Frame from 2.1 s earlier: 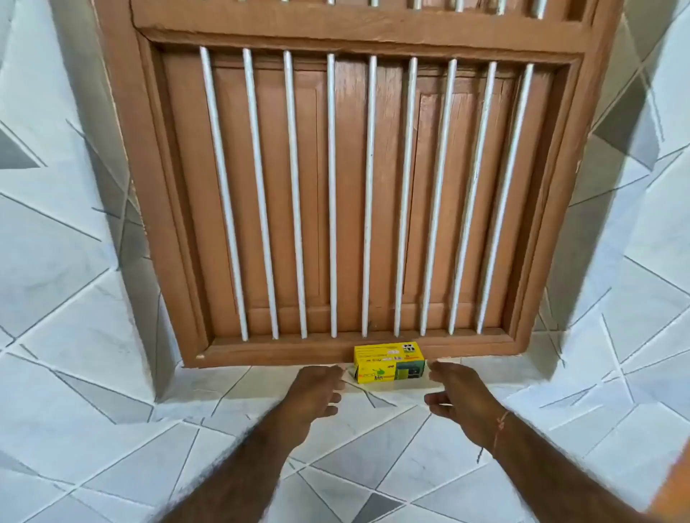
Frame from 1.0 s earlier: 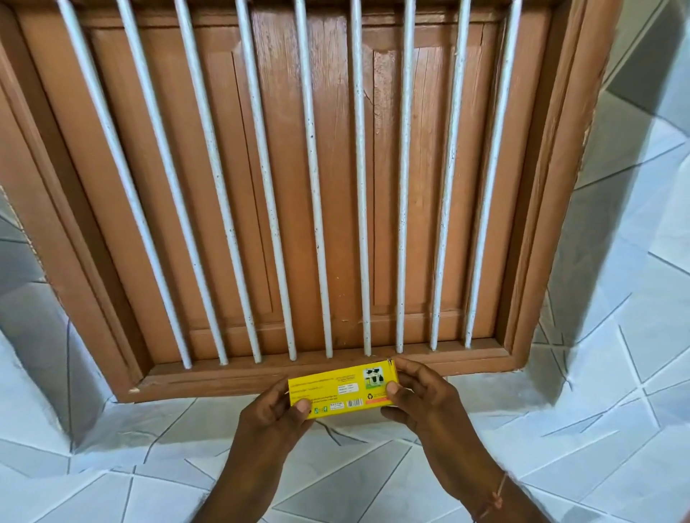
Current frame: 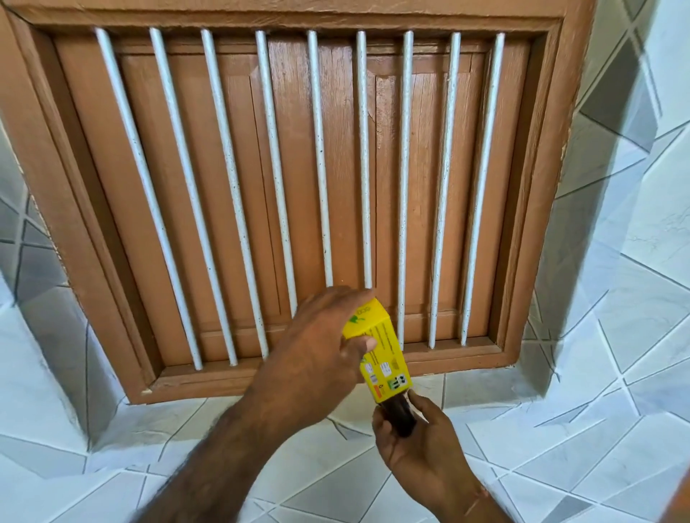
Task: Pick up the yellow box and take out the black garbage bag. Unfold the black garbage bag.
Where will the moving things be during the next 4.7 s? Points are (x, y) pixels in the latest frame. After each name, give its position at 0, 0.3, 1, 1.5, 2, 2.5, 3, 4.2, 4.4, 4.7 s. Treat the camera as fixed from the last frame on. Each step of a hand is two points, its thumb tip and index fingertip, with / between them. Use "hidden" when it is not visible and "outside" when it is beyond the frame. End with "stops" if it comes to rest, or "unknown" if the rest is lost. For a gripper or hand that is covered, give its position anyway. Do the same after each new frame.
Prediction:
yellow cardboard box: (377, 350) (287, 372) (264, 393) stops
roll of black garbage bags: (398, 413) (435, 392) (387, 396) (365, 415) (380, 437) (391, 424) (410, 404) (407, 393) (412, 395) (406, 395)
black garbage bag: hidden hidden hidden hidden (292, 394) (299, 445) (343, 444) (353, 429) (341, 427) (323, 421)
left hand: (375, 330)/(377, 280) (254, 364)/(254, 354) (391, 412)/(392, 396) (341, 395)/(355, 396) (222, 354)/(226, 347) (212, 390)/(212, 340) (339, 375)/(337, 395) (347, 376)/(344, 388) (345, 375)/(338, 390) (318, 372)/(308, 390)
right hand: (400, 394)/(379, 396) (448, 392)/(440, 384) (389, 395)/(401, 357) (361, 401)/(341, 404) (348, 436)/(347, 414) (369, 404)/(359, 388) (376, 383)/(365, 369) (380, 373)/(370, 363) (379, 366)/(372, 360) (394, 360)/(377, 361)

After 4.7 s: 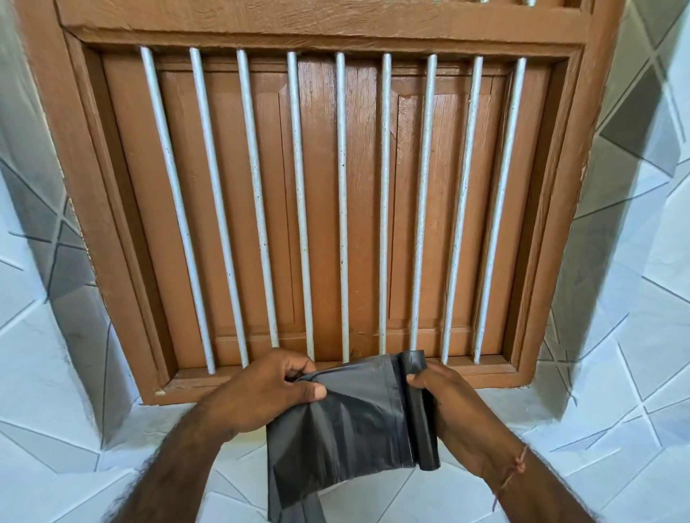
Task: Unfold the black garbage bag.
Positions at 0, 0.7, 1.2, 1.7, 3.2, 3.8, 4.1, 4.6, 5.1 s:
yellow cardboard box: (292, 397) (292, 397) (292, 397) (292, 397) (355, 382) (357, 375) (349, 371) (358, 385) (363, 380)
roll of black garbage bags: (420, 410) (420, 409) (415, 409) (418, 398) (408, 361) hidden hidden hidden hidden
black garbage bag: (336, 431) (373, 455) (385, 467) (373, 445) (338, 459) (350, 450) (343, 453) (336, 460) (334, 460)
left hand: (334, 381)/(324, 399) (381, 397)/(380, 411) (386, 377)/(398, 401) (360, 382)/(366, 391) (376, 414)/(365, 354) (382, 412)/(359, 334) (382, 404)/(366, 357) (353, 421)/(324, 361) (351, 417)/(331, 369)
right hand: (408, 373)/(392, 373) (383, 360)/(376, 368) (390, 361)/(384, 368) (408, 359)/(401, 360) (420, 334)/(428, 324) (371, 377)/(391, 348) (363, 376)/(363, 366) (393, 359)/(400, 355) (408, 360)/(411, 368)

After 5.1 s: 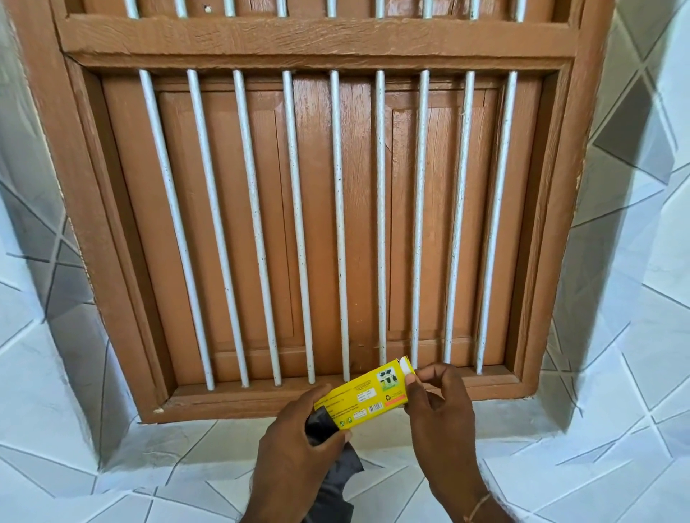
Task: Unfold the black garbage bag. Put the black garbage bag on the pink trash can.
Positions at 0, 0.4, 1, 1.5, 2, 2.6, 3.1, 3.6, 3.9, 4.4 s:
yellow cardboard box: (363, 396) (368, 401) (378, 412) (384, 413) stops
black garbage bag: (334, 480) (331, 489) (288, 482) (260, 463) outside outside hidden hidden hidden hidden
left hand: (351, 434)/(330, 384) (353, 427)/(331, 377) (252, 372)/(261, 380) (211, 311)/(217, 315) (251, 520)/(212, 490) outside unknown
right hand: (409, 374)/(412, 382) (401, 394)/(405, 397) (384, 397)/(398, 392) outside (259, 490)/(274, 521) outside unknown

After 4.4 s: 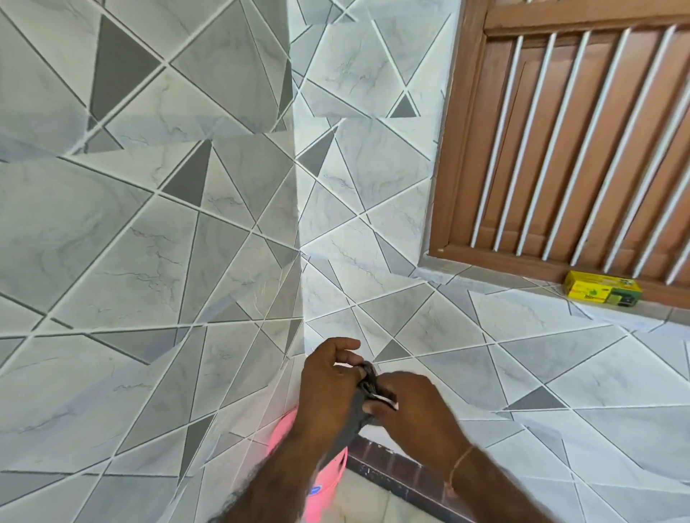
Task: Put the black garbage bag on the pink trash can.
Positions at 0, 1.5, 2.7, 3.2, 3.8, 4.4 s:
black garbage bag: (359, 408) (389, 410) (357, 469) (388, 457) (396, 470) (387, 430)
left hand: (354, 375)/(361, 348) (296, 369)/(310, 364) (323, 368)/(356, 363) (297, 421)/(315, 403) (322, 459)/(330, 435) (281, 434)/(294, 419)
right hand: (363, 404)/(372, 408) (476, 380)/(462, 382) (393, 384)/(380, 381) (444, 390)/(433, 363) (482, 441)/(487, 425) (491, 461)/(484, 438)

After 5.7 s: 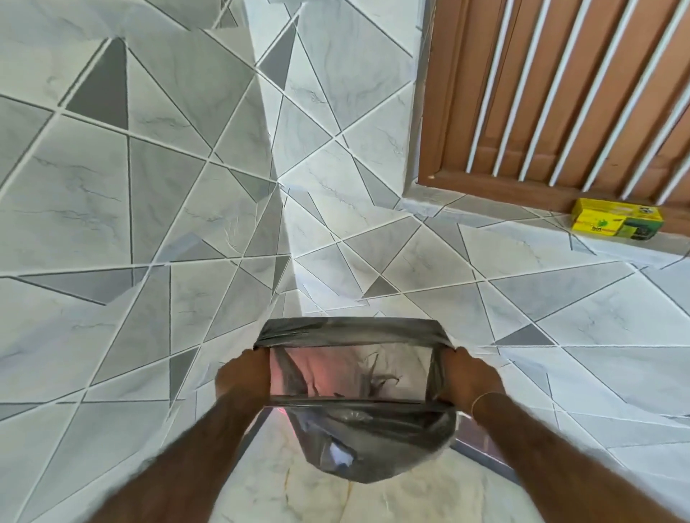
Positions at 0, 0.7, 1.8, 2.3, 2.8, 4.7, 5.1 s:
black garbage bag: (359, 397) (298, 282) (255, 309) (262, 323) (259, 352) (284, 369) (298, 369)
left hand: (265, 374)/(265, 360) (222, 290)/(223, 280) (210, 320)/(208, 314) (239, 342)/(248, 317) (232, 354)/(238, 342) (260, 378)/(258, 374) (266, 387)/(267, 379)
right hand: (436, 389)/(443, 361) (357, 289)/(373, 286) (280, 322)/(293, 305) (262, 358)/(267, 331) (274, 351)/(281, 340) (290, 378)/(292, 377) (342, 363)/(339, 356)

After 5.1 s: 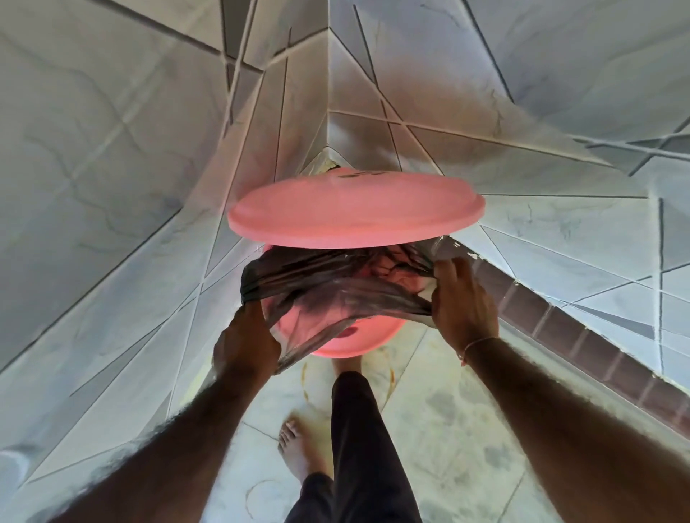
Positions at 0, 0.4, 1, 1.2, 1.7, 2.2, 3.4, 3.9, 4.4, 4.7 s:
black garbage bag: (334, 297) (332, 312) (343, 286) (344, 280) (355, 301) (342, 298) (340, 280) (338, 288) (336, 284) (333, 298)
left hand: (261, 340)/(259, 311) (252, 353)/(244, 321) (269, 302)/(253, 282) (274, 289)/(259, 265) (259, 342)/(256, 319) (271, 324)/(248, 306) (290, 214)/(294, 232) (267, 240)/(273, 257) (238, 290)/(259, 295) (240, 308)/(254, 316)
right hand: (443, 293)/(437, 271) (428, 327)/(429, 303) (428, 265)/(427, 262) (420, 243)/(426, 239) (427, 283)/(459, 268) (424, 292)/(436, 282) (393, 205)/(392, 221) (422, 261)/(405, 274) (422, 290)/(409, 289) (437, 299)/(431, 300)

